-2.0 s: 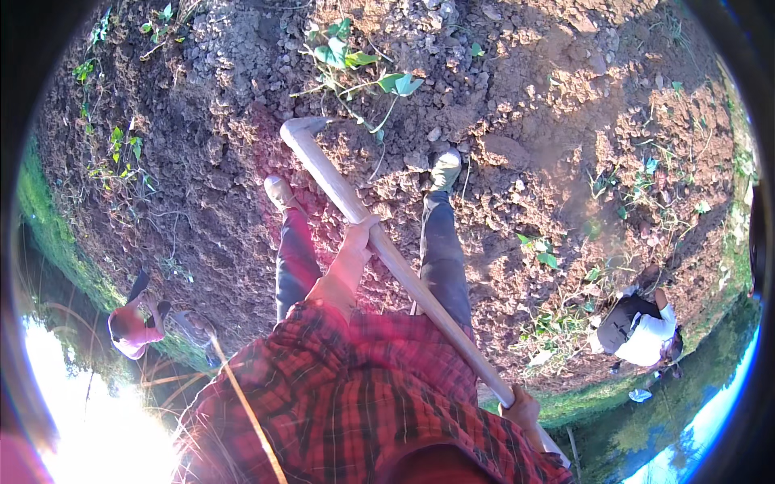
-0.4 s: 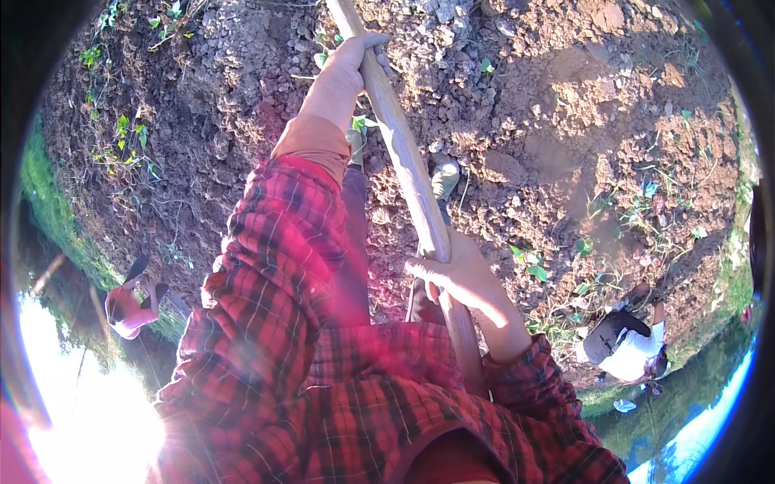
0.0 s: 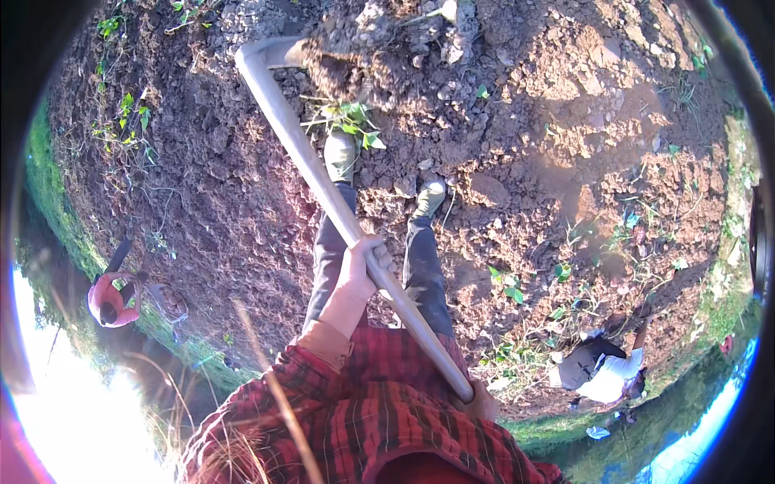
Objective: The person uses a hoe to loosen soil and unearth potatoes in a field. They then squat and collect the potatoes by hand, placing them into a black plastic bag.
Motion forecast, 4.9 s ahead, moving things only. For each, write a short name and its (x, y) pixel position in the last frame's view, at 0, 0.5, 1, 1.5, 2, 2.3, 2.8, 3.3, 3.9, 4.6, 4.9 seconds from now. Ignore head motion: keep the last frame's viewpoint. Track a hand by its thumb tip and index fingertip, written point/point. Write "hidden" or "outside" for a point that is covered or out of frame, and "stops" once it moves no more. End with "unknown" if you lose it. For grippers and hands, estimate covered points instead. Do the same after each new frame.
wooden-handled hoe: (345, 224) (254, 199) (209, 38) (442, 130) (397, 139) (410, 202) (414, 228) (185, 29) (419, 176) (419, 125) (399, 166)
left hand: (378, 231)/(373, 238) (282, 185)/(277, 198) unknown
right hand: (456, 391)/(469, 382) (472, 289)/(477, 280) (336, 144)/(349, 116) (478, 384)/(497, 367) (401, 280)/(406, 270) (439, 373)/(436, 350) (481, 390)/(491, 386) (393, 155)/(416, 141) (450, 328)/(467, 315) (437, 263)/(440, 252) (424, 222)/(400, 217)

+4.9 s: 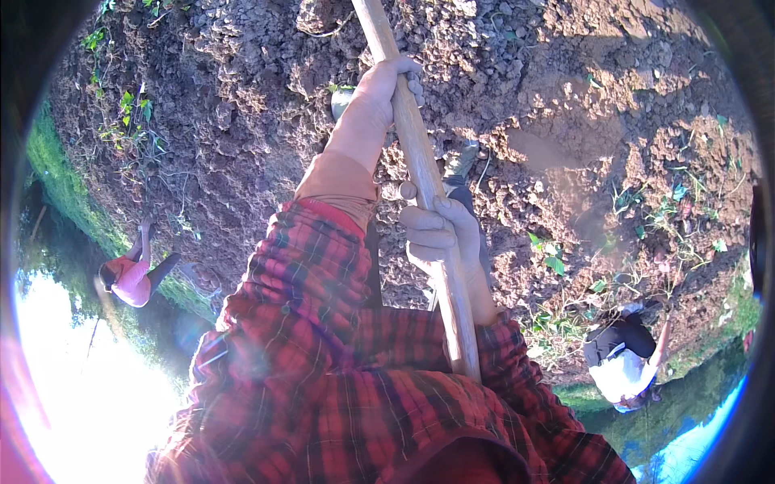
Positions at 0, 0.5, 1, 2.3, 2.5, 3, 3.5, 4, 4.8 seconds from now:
wooden-handled hoe: (409, 127) (446, 203) (452, 202) (262, 204) (287, 204) (303, 196) (298, 195) (267, 168) (341, 181)
leafy vine with a clump of roots: hidden hidden (375, 110) (429, 117) (517, 169) (480, 165) hidden hidden (178, 201)
left hand: (418, 66)/(410, 70) (442, 151)/(432, 158) (454, 155)/(452, 163) (245, 95)/(240, 103) (251, 93)/(244, 102) (254, 92)/(241, 98) (251, 92)/(240, 99) (255, 90)/(244, 98) (347, 158)/(343, 168)
right hand: (443, 201)/(411, 196) (490, 321)/(464, 314) (525, 415)/(537, 391) (491, 107)/(479, 110) (547, 156)/(539, 155) (479, 145)/(486, 139) (257, 234)/(257, 220) (271, 255)/(288, 226) (507, 339)/(512, 330)

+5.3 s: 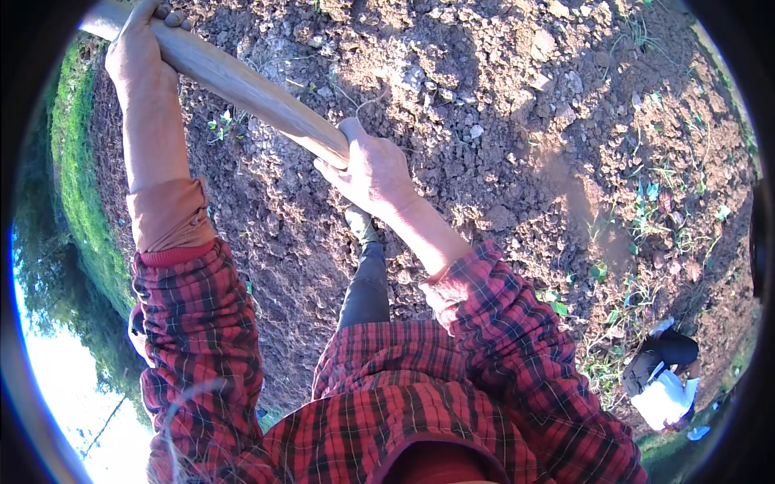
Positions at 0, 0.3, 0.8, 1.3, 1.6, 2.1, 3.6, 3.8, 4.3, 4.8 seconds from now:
wooden-handled hoe: (230, 79) (427, 180) (417, 154) (422, 231) (386, 260) (347, 276) (302, 269) (301, 269) (311, 271) (334, 286)
reddish sweet potato with a long root: hidden hidden hidden hidden hidden hidden (373, 162) (371, 166) (458, 208) (486, 288)
left hand: outside/(159, 10) (420, 151)/(408, 150) (438, 112)/(439, 118) (437, 220)/(434, 223) (390, 234)/(388, 239) (345, 252)/(343, 256) (279, 211)/(267, 220) (279, 213)/(265, 223) (281, 210)/(269, 219) (275, 214)/(270, 219)
right hand: (332, 166)/(349, 141) (443, 282)/(453, 273) (425, 322)/(447, 305) (440, 359)/(455, 346) (498, 393)/(506, 382) (499, 376)/(503, 356) (394, 159)/(406, 138) (364, 177)/(371, 155) (445, 217)/(453, 205) (476, 297)/(486, 272)

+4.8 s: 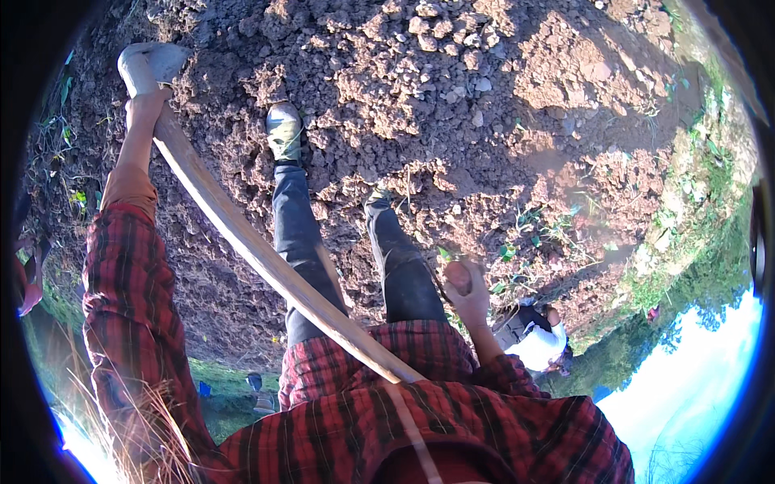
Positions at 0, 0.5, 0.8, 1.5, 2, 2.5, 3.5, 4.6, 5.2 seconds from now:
wooden-handled hoe: (236, 230) (319, 271) (356, 272) outside (267, 404) (120, 306) (192, 222) hidden (114, 90)
reddish sweet potato with a long root: (458, 276) (466, 288) (577, 326) (514, 477) hidden hidden hidden hidden hidden
left hand: (163, 102)/(150, 109) (390, 293)/(386, 288) (395, 258)/(391, 249) outside/(520, 473) unknown
right hand: (447, 285)/(464, 261) (458, 312)/(479, 279) (564, 353)/(589, 321) outside (456, 480)/(461, 444) outside (350, 462)/(365, 435) (85, 159)/(95, 134) (148, 264)/(168, 258)

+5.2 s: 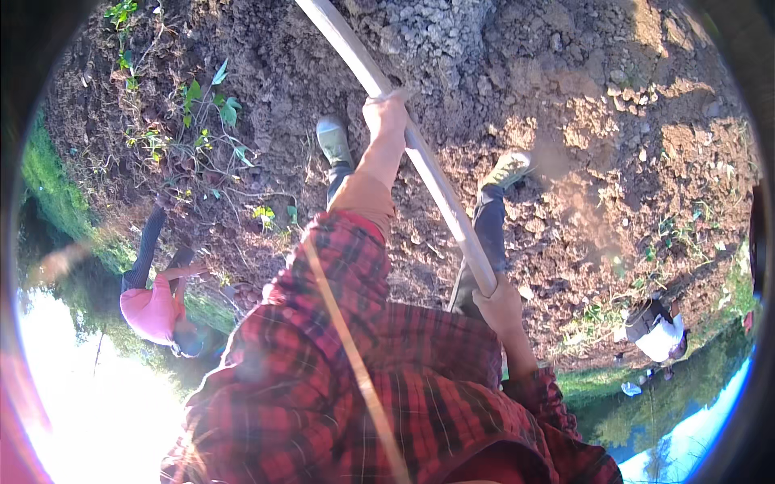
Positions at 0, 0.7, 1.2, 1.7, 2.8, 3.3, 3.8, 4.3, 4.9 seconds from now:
wooden-handled hoe: (406, 133) (321, 122) (332, 136) (323, 218) (613, 92) (425, 180) (420, 170) (330, 182) (273, 154)
left hand: (404, 94)/(402, 99) (339, 65)/(334, 69) (331, 73)/(326, 77) (325, 177)/(323, 182) unknown
right hand: (476, 289)/(491, 281) (361, 330)/(389, 308) (374, 303)/(393, 291) (402, 385)/(411, 374) (420, 219)/(441, 213) (348, 335)/(357, 328) (339, 319)/(351, 315) (307, 375)/(318, 370) (359, 325)/(367, 317)

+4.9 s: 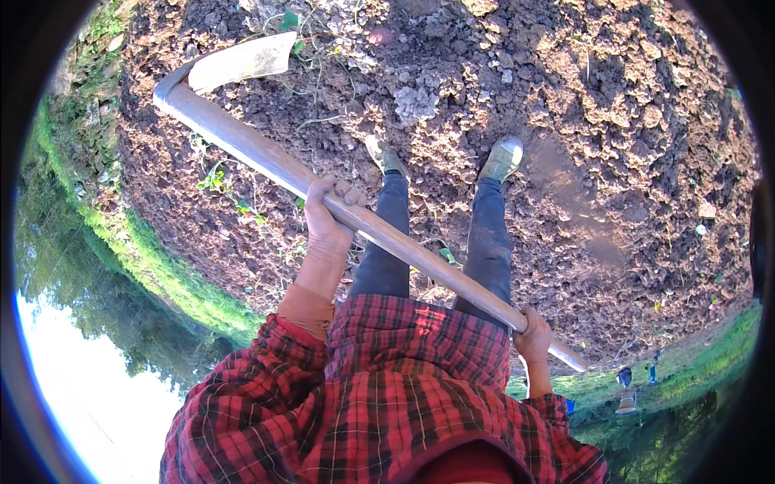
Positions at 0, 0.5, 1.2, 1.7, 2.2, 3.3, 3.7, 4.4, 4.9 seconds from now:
wooden-handled hoe: (333, 203) (481, 226) (157, 213) (174, 148) (343, 104) (255, 186) (216, 143) (331, 99) (385, 106)
left hand: (337, 178)/(338, 187) (499, 240)/(498, 243) (121, 234)/(125, 233) (140, 148)/(153, 146) (347, 75)/(349, 81) (211, 182)/(214, 185) (164, 154)/(167, 160) (344, 69)/(350, 73) (371, 72)/(373, 77)
right hand: (519, 328)/(524, 317) (613, 416)/(621, 412) (296, 156)/(289, 136) (253, 112)/(257, 98) (454, 263)/(504, 229) (435, 149)/(430, 129) (323, 116)/(322, 94) (411, 257)/(456, 221) (471, 194)/(479, 180)

